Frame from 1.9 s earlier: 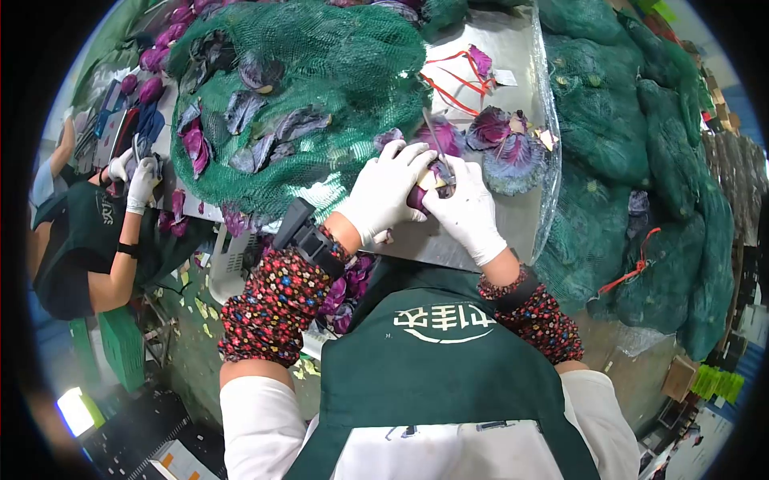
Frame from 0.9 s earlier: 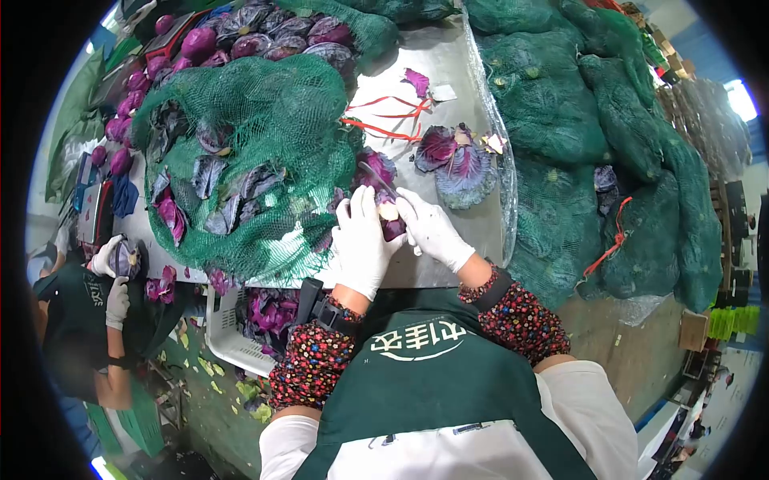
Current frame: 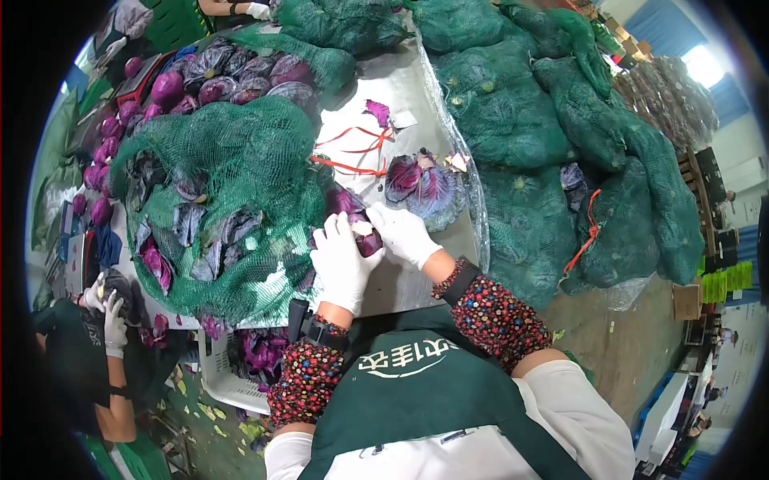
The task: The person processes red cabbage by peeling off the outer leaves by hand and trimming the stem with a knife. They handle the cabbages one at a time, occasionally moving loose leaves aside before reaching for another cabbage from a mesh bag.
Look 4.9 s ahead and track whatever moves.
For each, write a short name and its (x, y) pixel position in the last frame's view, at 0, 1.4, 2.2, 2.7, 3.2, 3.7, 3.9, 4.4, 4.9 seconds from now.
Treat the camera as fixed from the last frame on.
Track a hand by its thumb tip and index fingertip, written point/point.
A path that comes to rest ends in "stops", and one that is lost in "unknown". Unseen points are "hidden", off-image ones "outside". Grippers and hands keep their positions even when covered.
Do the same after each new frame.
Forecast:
red cabbage: (364, 235) (355, 272) (351, 273) (331, 286) (344, 272) (336, 290) (335, 299) (350, 293) (323, 309)
curved knife: hidden hidden hidden (367, 207) (370, 213) (373, 219) (355, 218) (333, 251) (376, 224)
left hand: (375, 251)/(343, 214) (364, 291)/(340, 241) (359, 297)/(338, 244) (332, 324)/(303, 279) (358, 292)/(326, 248) (347, 321)/(319, 273) (346, 328)/(314, 282) (358, 321)/(343, 266) (338, 339)/(289, 298)
right hand: (380, 230)/(369, 209) (360, 251)/(374, 247) (392, 257)/(386, 241) (387, 223)/(396, 212) (353, 271)/(357, 253) (381, 233)/(386, 229) (360, 247)/(366, 220) (358, 266)/(356, 255) (384, 241)/(389, 226)

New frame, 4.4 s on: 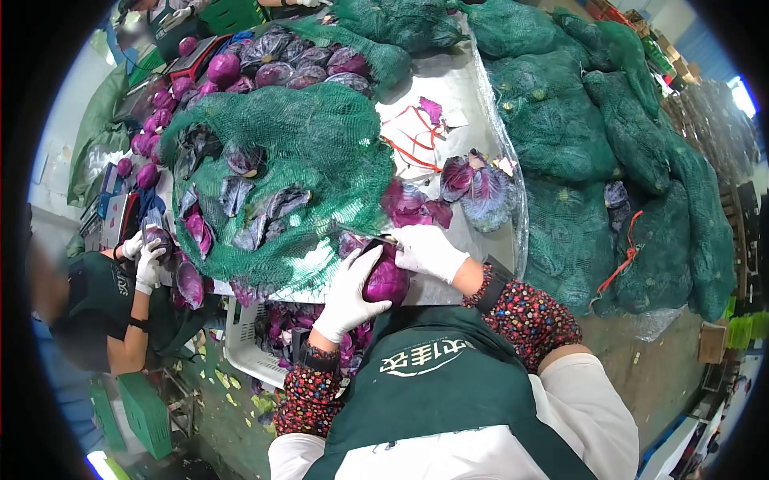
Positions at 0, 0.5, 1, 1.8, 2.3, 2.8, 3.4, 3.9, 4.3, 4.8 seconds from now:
red cabbage: (384, 278) (356, 290) (373, 283) (354, 277) (328, 281) (352, 283) (378, 275) (408, 250) (421, 244) (417, 257)
curved knife: (374, 236) (419, 217) (400, 256) (384, 233) (452, 199) (386, 219) (395, 237) (424, 241) (425, 236) (449, 203)
left hand: (388, 306)/(381, 250) (365, 322)/(324, 276) (387, 313)/(353, 267) (378, 308)/(325, 260) (286, 306)/(316, 263) (336, 289)/(350, 259) (390, 309)/(354, 254) (420, 275)/(392, 223) (434, 265)/(406, 218) (431, 279)/(403, 236)
right hand: (396, 253)/(396, 244) (424, 234)/(431, 220) (395, 287)/(399, 280) (376, 276)/(393, 271) (454, 233)/(453, 236) (379, 275)/(367, 235) (389, 250)/(388, 256) (430, 265)/(442, 237) (434, 260)/(444, 228) (458, 225)/(456, 210)

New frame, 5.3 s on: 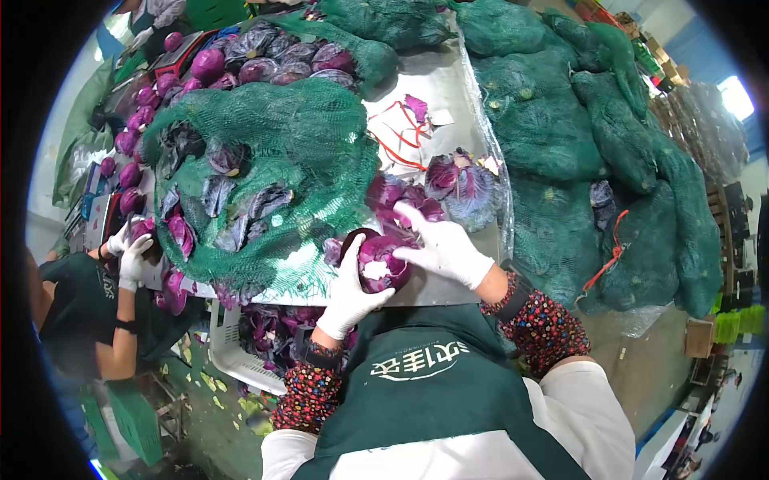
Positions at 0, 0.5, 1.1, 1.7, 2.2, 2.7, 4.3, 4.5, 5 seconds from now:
red cabbage: (382, 263) (389, 268) (371, 255) (374, 252) (377, 254) (360, 265) (296, 261) stops
curved knife: (412, 218) (383, 238) (378, 244) (372, 249) (406, 215) (405, 246) hidden (346, 216) (362, 216)
left hand: (391, 292)/(360, 235) (385, 292)/(376, 231) (391, 279)/(344, 235) (394, 273)/(349, 235) (390, 274)/(348, 223) (374, 291)/(336, 245) (276, 271)/(289, 245) (259, 274)/(288, 245) (265, 275)/(280, 239)
right hand: (398, 254)/(403, 204) (409, 249)/(414, 237) (400, 255)/(410, 216) (389, 271)/(392, 236) (417, 235)/(406, 234) (393, 260)/(414, 232) (339, 262)/(335, 229) (334, 268)/(336, 244) (342, 268)/(347, 250)

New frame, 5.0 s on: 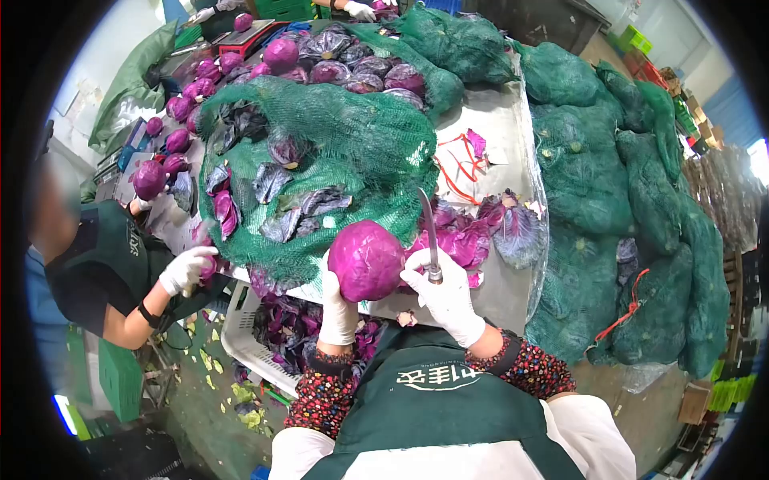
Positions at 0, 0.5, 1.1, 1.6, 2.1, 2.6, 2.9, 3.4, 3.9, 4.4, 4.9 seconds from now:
red cabbage: (367, 260) (362, 262) (370, 266) (359, 267) (282, 215) (215, 162) (234, 144) stops
curved knife: (430, 235) (414, 232) (439, 217) (397, 263) (382, 243) (455, 218) (518, 200) (376, 308) (448, 237) (461, 281) (469, 299)
red cabbage: hidden hidden hidden hidden hidden hidden hidden hidden (391, 245) (420, 290) (419, 287)
green mesh bag: (315, 170) (315, 170) (315, 170) (315, 170) (315, 170) (315, 170) (315, 170) (337, 146) (325, 158) (333, 185) (333, 185)
pile of loose cabbage leaves: (483, 233) (483, 233) (483, 233) (483, 233) (483, 233) (483, 233) (454, 245) (369, 301) (335, 335) stops
left hand: (328, 271)/(340, 240) (348, 281)/(327, 240) (330, 274)/(349, 247) (315, 270)/(350, 251) (254, 224)/(275, 205) (216, 159)/(222, 153) (365, 145)/(342, 124) (377, 124)/(377, 103) (390, 180)/(368, 161) (428, 315)/(391, 271) (422, 303)/(392, 260)
right hand: (403, 279)/(410, 263) (393, 278)/(405, 261) (423, 267)/(423, 256) (375, 275)/(379, 240) (370, 276)/(374, 272) (447, 237)/(446, 232) (510, 205)/(524, 191) (378, 318)/(363, 297) (438, 258)/(429, 256) (448, 293)/(444, 280) (467, 299)/(465, 281)

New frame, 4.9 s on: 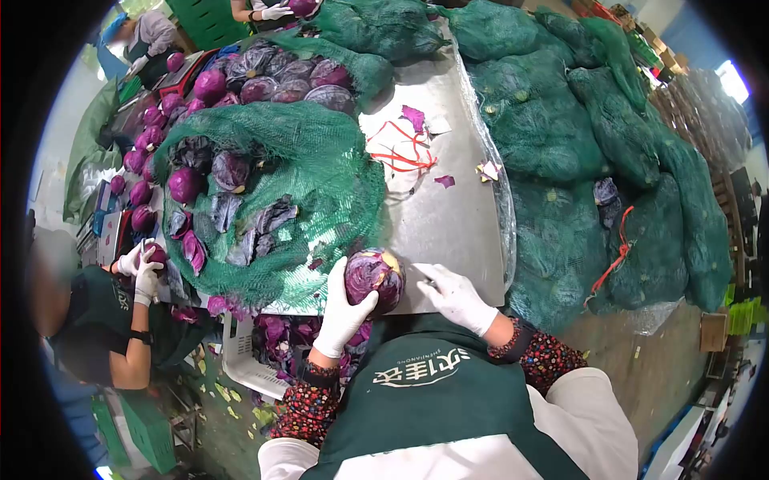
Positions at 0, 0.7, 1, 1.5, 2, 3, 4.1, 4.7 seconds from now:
curved knife: (427, 281) (403, 246) (405, 237) (374, 250) (393, 235) (398, 209) (384, 223) (389, 230)
red cabbage: (374, 280) (373, 263) (393, 266) (366, 289) (393, 265) (393, 271) (381, 259) (347, 287)
left hand: (379, 295)/(342, 258) (380, 264)/(354, 234) (399, 288)/(375, 239) (364, 292)/(348, 264) (399, 266)/(374, 238) (397, 285)/(373, 246) (392, 258)/(359, 233) (354, 301)/(312, 270)
right hand: (424, 282)/(418, 264) (412, 265)/(413, 248) (412, 252)/(412, 240) (397, 279)/(387, 246) (411, 256)/(408, 232) (411, 228)/(409, 218) (411, 250)/(400, 233) (393, 253)/(398, 237)

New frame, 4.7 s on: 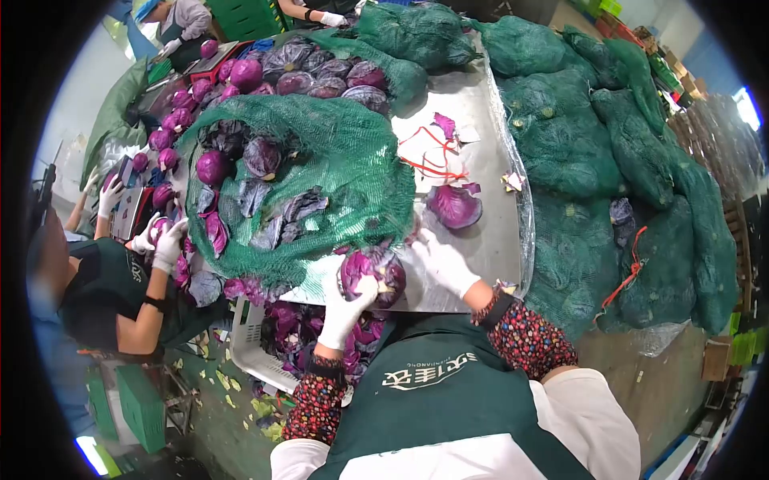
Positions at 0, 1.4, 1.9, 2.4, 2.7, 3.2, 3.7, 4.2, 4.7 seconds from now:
curved knife: (417, 228) (429, 243) (427, 226) (427, 221) (426, 218) (425, 214) (410, 251) (418, 248) (434, 240)
red cabbage: (373, 278) (417, 267) (417, 256) (401, 285) (409, 277) (409, 280) (419, 281) (417, 280) (400, 276)
left hand: (378, 292)/(339, 260) (422, 289)/(407, 239) (434, 272)/(403, 239) (408, 310)/(379, 266) (421, 298)/(392, 256) (417, 305)/(389, 254) (420, 307)/(400, 244) (422, 303)/(410, 249) (404, 297)/(383, 260)
right hand: (419, 250)/(424, 236) (440, 274)/(434, 256) (448, 257)/(441, 237) (422, 254)/(442, 218) (423, 281)/(427, 251) (435, 239)/(445, 225) (433, 289)/(442, 268) (434, 260)/(437, 252) (431, 247)/(438, 227)

